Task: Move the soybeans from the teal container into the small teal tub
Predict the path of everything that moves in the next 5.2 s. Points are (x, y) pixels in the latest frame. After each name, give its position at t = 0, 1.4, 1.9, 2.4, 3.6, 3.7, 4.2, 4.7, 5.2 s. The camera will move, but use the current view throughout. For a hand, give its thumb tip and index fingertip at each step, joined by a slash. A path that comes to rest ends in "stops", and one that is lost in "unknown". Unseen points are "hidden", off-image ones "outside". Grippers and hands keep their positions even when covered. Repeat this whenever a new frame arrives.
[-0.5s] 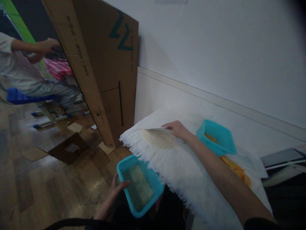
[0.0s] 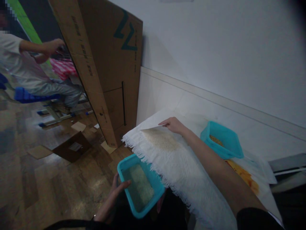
teal plastic tub of rice: (141, 185) (148, 195) (146, 191) (143, 185) (142, 181) (142, 181) (140, 179) (138, 178) (137, 178)
white card with printed stripes: (154, 129) (192, 144) (198, 152) (193, 155) (171, 174) (179, 166) (187, 157) (179, 161) (178, 160)
left hand: (129, 177)/(122, 169) (138, 191)/(132, 175) (138, 190)/(130, 175) (136, 186)/(128, 172) unknown
right hand: (164, 126)/(158, 125) (200, 146)/(202, 139) (208, 155)/(208, 148) (204, 158)/(202, 150) (186, 175)/(183, 162) (193, 170)/(191, 157) (197, 160)/(195, 151) (189, 164)/(186, 153) (187, 161)/(185, 151)

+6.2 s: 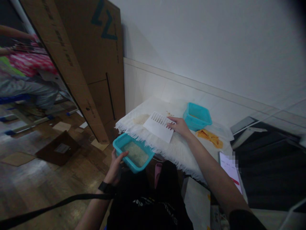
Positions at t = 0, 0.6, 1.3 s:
white card with printed stripes: (159, 127) (156, 128) (149, 129)
right hand: (167, 124)/(166, 118) (166, 127)/(163, 121) (161, 138)/(152, 130)

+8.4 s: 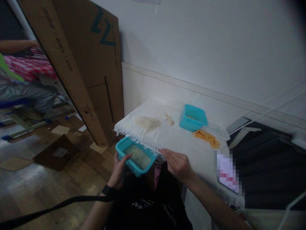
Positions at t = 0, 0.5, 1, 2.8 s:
white card with printed stripes: (151, 149) (151, 132) (147, 146) (153, 130)
right hand: (170, 159)/(158, 152) (164, 141)/(156, 135) (164, 155)/(154, 148) (165, 136)/(162, 130)

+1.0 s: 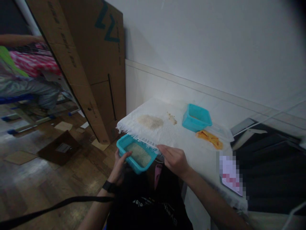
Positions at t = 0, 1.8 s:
white card with printed stripes: (150, 144) (156, 129)
right hand: (167, 154)/(157, 147) (168, 135)/(165, 130)

